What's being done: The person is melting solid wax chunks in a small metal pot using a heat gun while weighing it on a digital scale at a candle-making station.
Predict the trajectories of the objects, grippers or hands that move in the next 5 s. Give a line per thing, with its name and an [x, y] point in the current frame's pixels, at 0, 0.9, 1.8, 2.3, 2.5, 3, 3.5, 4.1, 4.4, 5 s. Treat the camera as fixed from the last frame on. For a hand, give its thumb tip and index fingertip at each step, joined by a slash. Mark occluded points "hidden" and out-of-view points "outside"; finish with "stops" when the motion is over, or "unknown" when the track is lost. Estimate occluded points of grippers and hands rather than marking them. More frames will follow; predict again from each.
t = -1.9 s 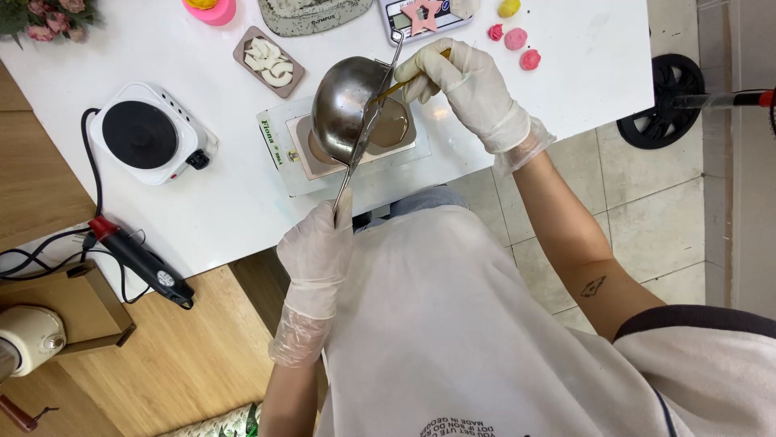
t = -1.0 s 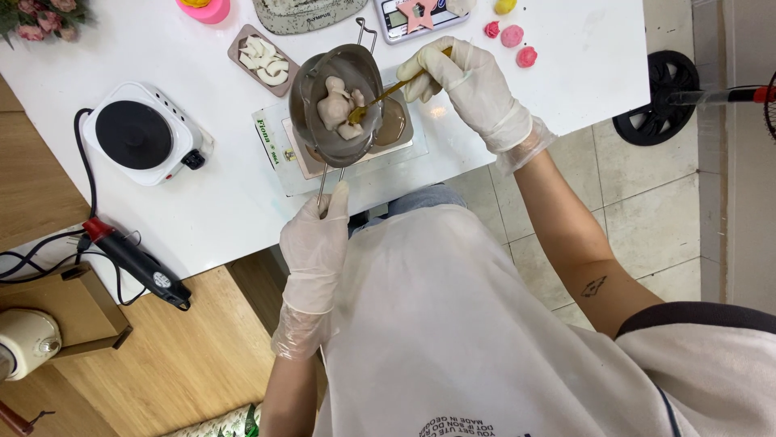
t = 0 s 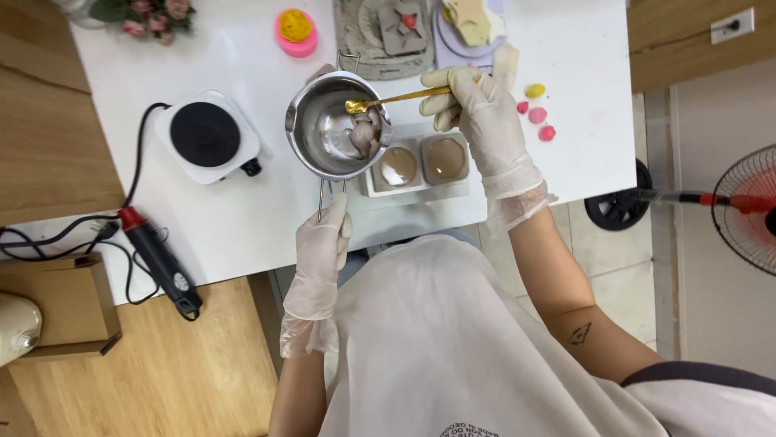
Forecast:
small steel melting pot: [337, 125] [219, 123] [227, 121] [234, 120] stops
long gold spoon: [400, 97] [297, 94] [229, 102] [204, 118] [198, 122] [183, 130] [191, 90] [203, 91] [207, 90] [205, 105]
left hand: [341, 197]/[341, 231] [247, 173]/[271, 193] [253, 175]/[279, 193] [246, 170]/[287, 174] [249, 171]/[289, 175] [248, 167]/[289, 171] [244, 165]/[283, 175] [253, 167]/[288, 179] stops
right hand: [458, 73]/[430, 83] [335, 76]/[323, 87] [256, 98]/[254, 105] [211, 121]/[218, 117] [209, 137]/[216, 130] [188, 117]/[196, 121] [202, 85]/[211, 87] [209, 82]/[225, 94] [210, 81]/[228, 91] [205, 94]/[226, 104]

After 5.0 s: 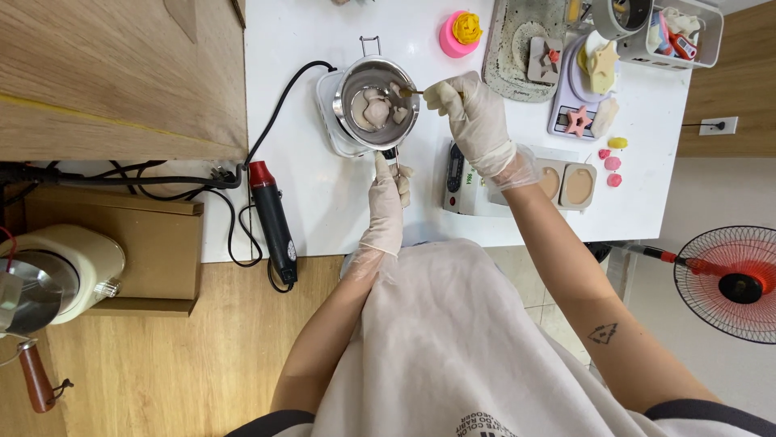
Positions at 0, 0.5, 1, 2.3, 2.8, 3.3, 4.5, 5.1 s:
long gold spoon: [421, 92] [424, 81] [406, 93] [392, 93] [395, 80] [395, 83] [407, 78] [405, 87]
right hand: [441, 85]/[433, 96] [441, 78]/[433, 87] [409, 98]/[413, 89] [405, 93]/[400, 86] [412, 71]/[398, 76] [409, 74]/[394, 82] [415, 84]/[417, 73] [418, 94]/[430, 91]

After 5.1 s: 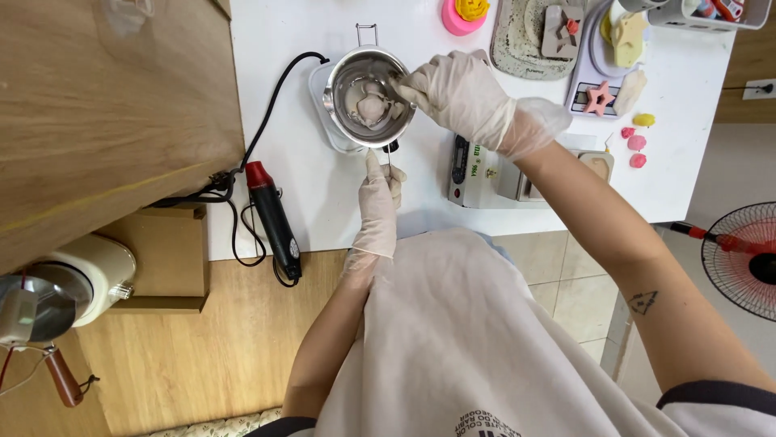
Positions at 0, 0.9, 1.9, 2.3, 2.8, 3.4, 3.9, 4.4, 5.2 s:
small steel melting pot: [370, 97] [367, 101] [371, 102] [371, 100] [374, 101] [373, 110] [379, 105] [378, 129] [378, 129]
long gold spoon: [395, 80] [395, 104] [389, 80] [382, 82] [378, 71] [387, 92] stops
black and red heat gun: [273, 220] [273, 220] [273, 220] [273, 220] [273, 220] [273, 220] [273, 220] [273, 220] [273, 237]
left hand: [369, 152]/[398, 179] [372, 152]/[399, 177] [370, 151]/[399, 177] [370, 151]/[399, 177] [367, 150]/[397, 176] [355, 152]/[391, 172] [353, 144]/[386, 159] [308, 257]/[305, 259] [299, 250]/[263, 256]
right hand: [405, 93]/[420, 87] [394, 95]/[397, 102] [372, 89]/[394, 99] [366, 88]/[383, 103] [376, 51]/[375, 71] [552, 108]/[524, 99] [554, 223]/[526, 215] [572, 278]/[542, 268] [493, 335]/[466, 325]

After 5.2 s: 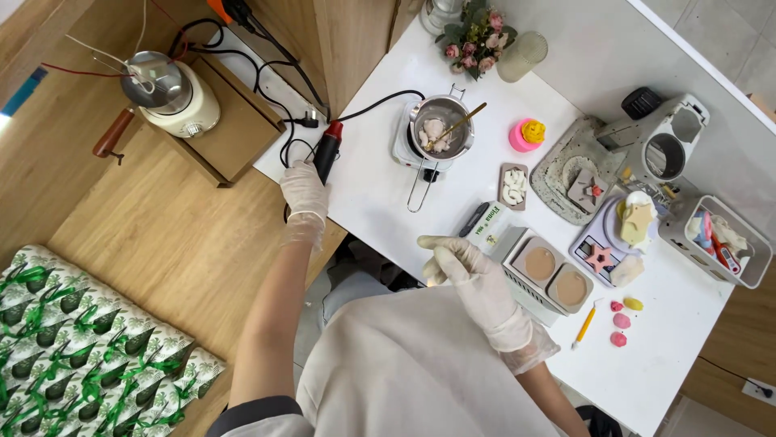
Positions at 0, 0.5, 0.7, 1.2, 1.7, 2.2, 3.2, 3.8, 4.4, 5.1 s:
small steel melting pot: [440, 127] [440, 127] [440, 127] [440, 127] [439, 111] [439, 99] [450, 101] stops
black and red heat gun: [320, 164] [337, 172] [365, 167] [449, 178] [472, 188] [457, 198] [444, 192] [444, 176] [431, 211] [448, 186]
left hand: [328, 186]/[303, 170] [355, 180]/[333, 197] [390, 183]/[355, 188] [417, 171]/[398, 163] [410, 163]/[406, 157] [379, 95]/[381, 96] [488, 177]/[418, 163] [492, 141]/[447, 111] [370, 113]/[360, 87] [375, 115]/[370, 97]
right hand: [441, 252]/[423, 246] [402, 237]/[396, 223] [366, 246]/[383, 201] [423, 246]/[427, 219] [446, 241]/[447, 221] [444, 237]/[447, 235] [433, 236]/[442, 228] [430, 239]/[440, 235] [413, 246]/[427, 242] [432, 217]/[438, 223]

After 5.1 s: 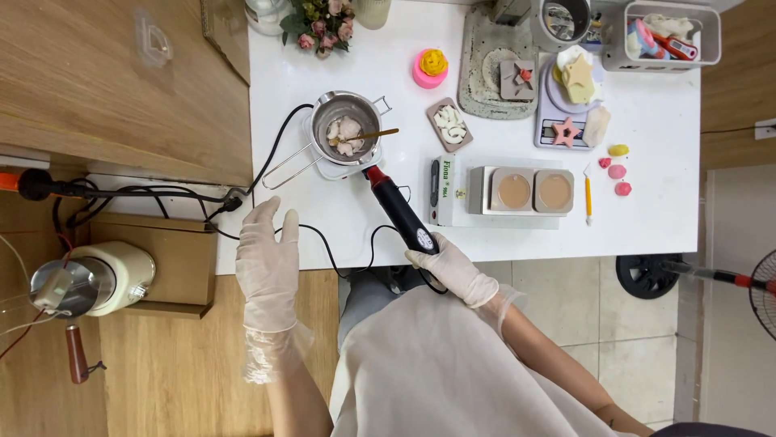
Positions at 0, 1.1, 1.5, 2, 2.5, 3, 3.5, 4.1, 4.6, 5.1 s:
black and red heat gun: [401, 216] [415, 213] [414, 221] [416, 221] [427, 205] [421, 208] [413, 216] stops
left hand: [294, 215]/[277, 200] [321, 205]/[300, 195] [328, 199]/[306, 186] [323, 189]/[292, 167] [323, 167]/[301, 143] [330, 172]/[299, 136] [326, 182]/[300, 142] [322, 181]/[300, 151] [319, 179]/[303, 149] [321, 179]/[307, 151]
right hand: [407, 254]/[415, 248] [427, 249]/[430, 243] [424, 255]/[427, 249] [424, 258]/[428, 255] [438, 246]/[442, 234] [428, 248]/[428, 241] [420, 255]/[428, 241] [418, 257]/[429, 244] stops

